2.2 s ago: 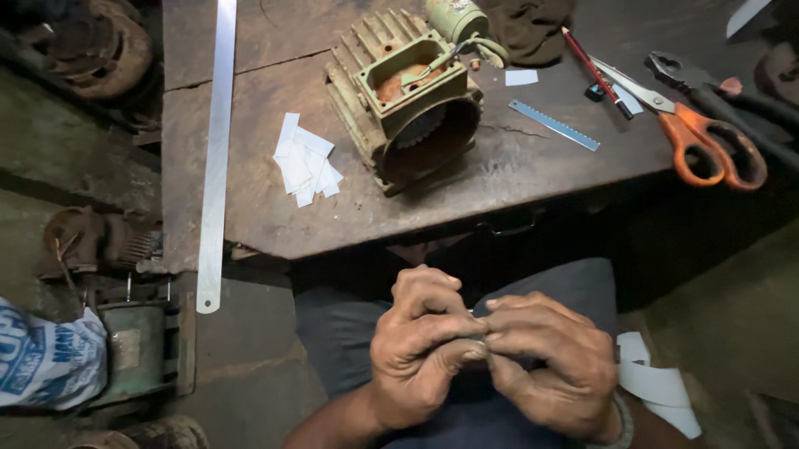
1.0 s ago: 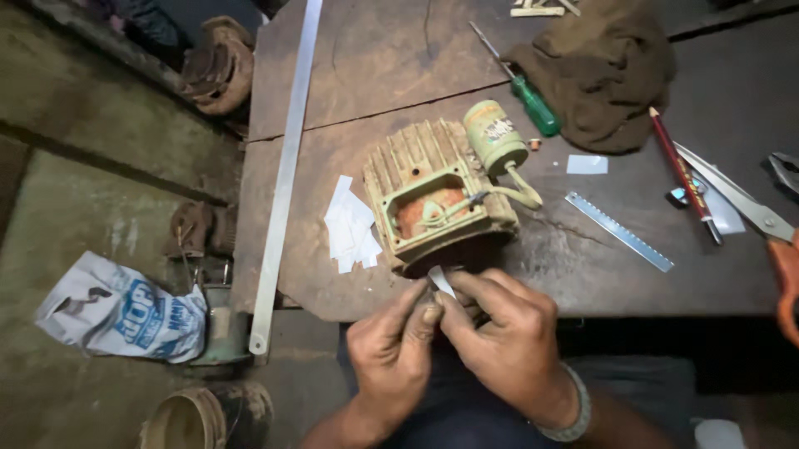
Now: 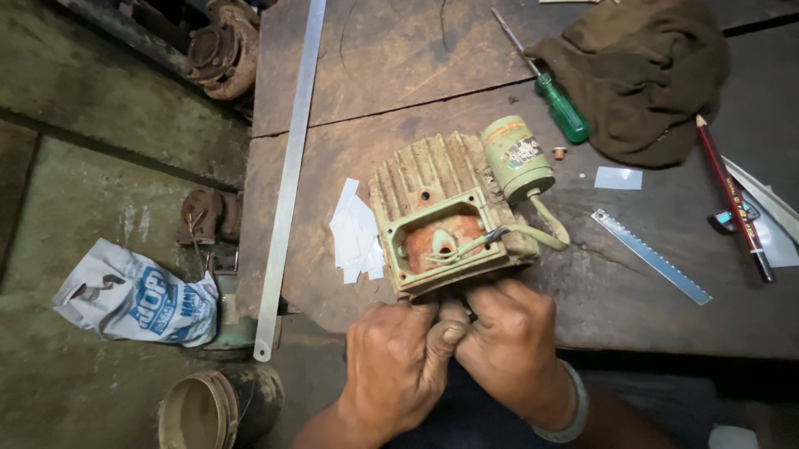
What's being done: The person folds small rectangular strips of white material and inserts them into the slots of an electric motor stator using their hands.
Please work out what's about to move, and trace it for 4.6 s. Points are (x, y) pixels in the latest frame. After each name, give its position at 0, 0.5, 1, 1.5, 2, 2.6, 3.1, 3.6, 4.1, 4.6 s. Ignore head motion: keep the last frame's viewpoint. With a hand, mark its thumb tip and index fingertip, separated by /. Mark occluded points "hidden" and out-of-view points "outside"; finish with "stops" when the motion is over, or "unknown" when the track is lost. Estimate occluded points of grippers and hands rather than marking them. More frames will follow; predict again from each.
left hand: (462, 323)/(441, 316) (458, 326)/(431, 326) (389, 336)/(353, 304) (421, 351)/(354, 274) (416, 314)/(368, 244) (428, 286)/(378, 237) (426, 283)/(382, 238) (417, 284)/(389, 237) (351, 292)/(334, 239) (362, 158)/(366, 158)
right hand: (450, 310)/(462, 306) (451, 303)/(483, 320) (441, 311)/(467, 315) (437, 301)/(461, 309) (435, 304)/(462, 316) (449, 300)/(471, 312) (445, 302)/(469, 313) (455, 296)/(472, 313) (455, 297)/(479, 314) (454, 304)/(472, 315)

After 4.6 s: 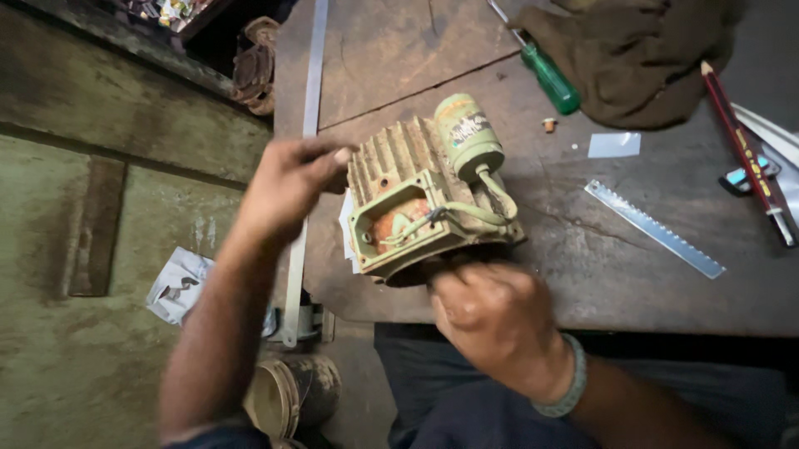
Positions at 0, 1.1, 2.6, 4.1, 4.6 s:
left hand: (350, 159)/(358, 158) (395, 172)/(413, 155) (425, 340)/(413, 325) (430, 339)/(421, 337) (449, 270)/(443, 248)
right hand: (440, 290)/(455, 300) (436, 293)/(455, 303) (450, 287)/(481, 311) (441, 304)/(471, 326) (437, 299)/(452, 302)

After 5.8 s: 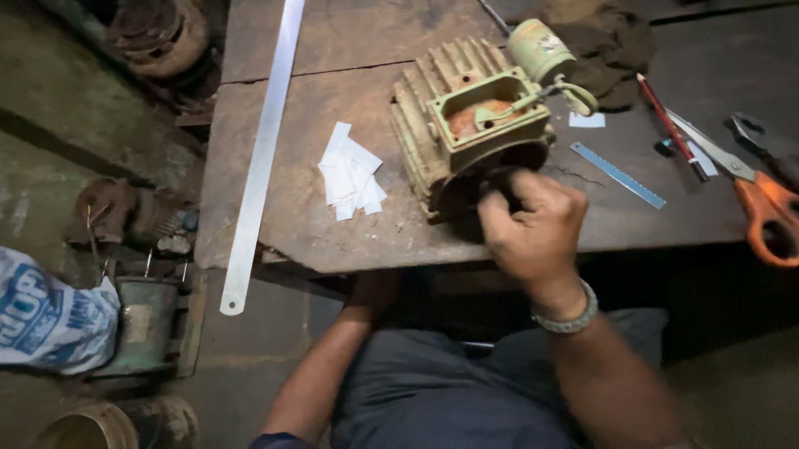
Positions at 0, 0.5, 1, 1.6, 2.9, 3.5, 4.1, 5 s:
left hand: (401, 263)/(400, 245) (371, 295)/(375, 287) (369, 277)/(368, 255) (340, 311)/(342, 303) (367, 334)/(369, 316) (320, 168)/(313, 154) (327, 162)/(322, 150) (337, 159)/(328, 161)
right hand: (498, 188)/(520, 210) (513, 205)/(515, 201) (423, 302)/(419, 291) (422, 286)/(418, 277) (398, 282)/(397, 272) (403, 292)/(402, 282) (398, 292)/(399, 281) (415, 304)/(417, 292)

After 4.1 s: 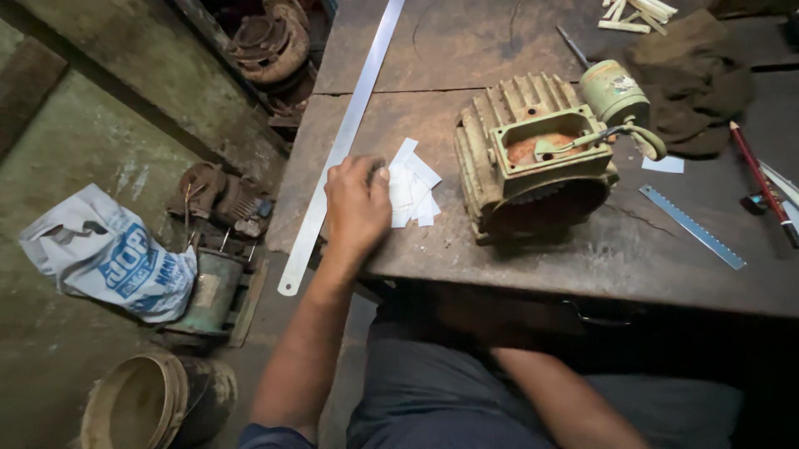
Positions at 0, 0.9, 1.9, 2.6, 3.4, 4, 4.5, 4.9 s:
small white insulation strip: hidden hidden (481, 418) (490, 418) (478, 444) (465, 439) (455, 447) outside
left hand: (384, 174)/(381, 162) (394, 172)/(384, 173) (464, 413)/(466, 417) (484, 443)/(487, 438) (470, 448)/(468, 444) (455, 443)/(455, 437) (450, 437)/(449, 433) (446, 441)/(449, 442)
right hand: (435, 310)/(437, 299) (450, 325)/(453, 313) (506, 417)/(510, 386) outside/(498, 428) outside/(493, 440) outside/(481, 433) (470, 448)/(470, 426) outside/(457, 431)

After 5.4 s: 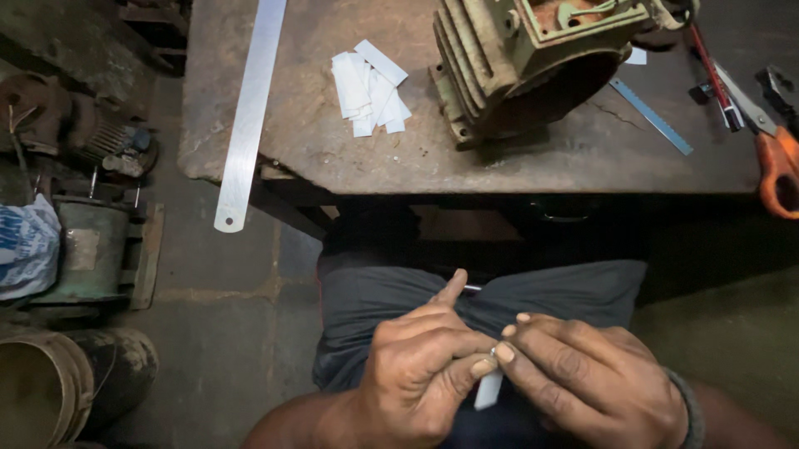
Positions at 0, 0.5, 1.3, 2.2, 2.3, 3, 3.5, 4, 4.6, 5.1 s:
small white insulation strip: (489, 384) (499, 359) (499, 380) (496, 304) (493, 293) (508, 309) (521, 333) (522, 345) (511, 353) (501, 394)
left hand: (495, 358)/(495, 354) (496, 355)/(483, 363) (496, 361)/(490, 367) (467, 306)/(466, 291) (471, 314)/(466, 278) (504, 318)/(505, 316) (513, 337)/(513, 335) (522, 344)/(512, 346) (511, 349)/(510, 353) (514, 366)/(510, 363)
right hand: (518, 381)/(507, 347) (509, 361)/(511, 342) (518, 364)/(511, 365) (524, 316)/(520, 300) (534, 311)/(528, 289) (521, 320)/(518, 300) (526, 340)/(532, 322) (525, 352)/(533, 338) (518, 367)/(524, 347) (533, 389)/(516, 361)

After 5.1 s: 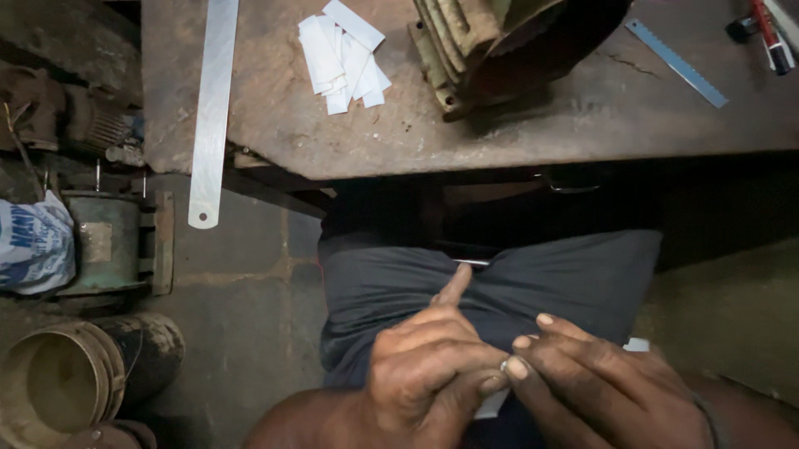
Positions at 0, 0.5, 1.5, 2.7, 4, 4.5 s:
small white insulation strip: (494, 397) (510, 362) (520, 362) (594, 116) (561, 112) (567, 112)
blue hacksaw blade piece: (677, 64) (677, 64) (677, 64) (672, 86) (598, 96) (621, 80)
left hand: (506, 369)/(502, 365) (521, 360)/(501, 358) (527, 360)/(509, 363) (589, 151)/(595, 117) (575, 166)/(590, 115) (579, 164)/(596, 115)
right hand: (532, 386)/(512, 357) (516, 369)/(516, 352) (532, 356)/(521, 356) (671, 111)/(683, 73) (627, 119)/(616, 82) (646, 101)/(639, 71)

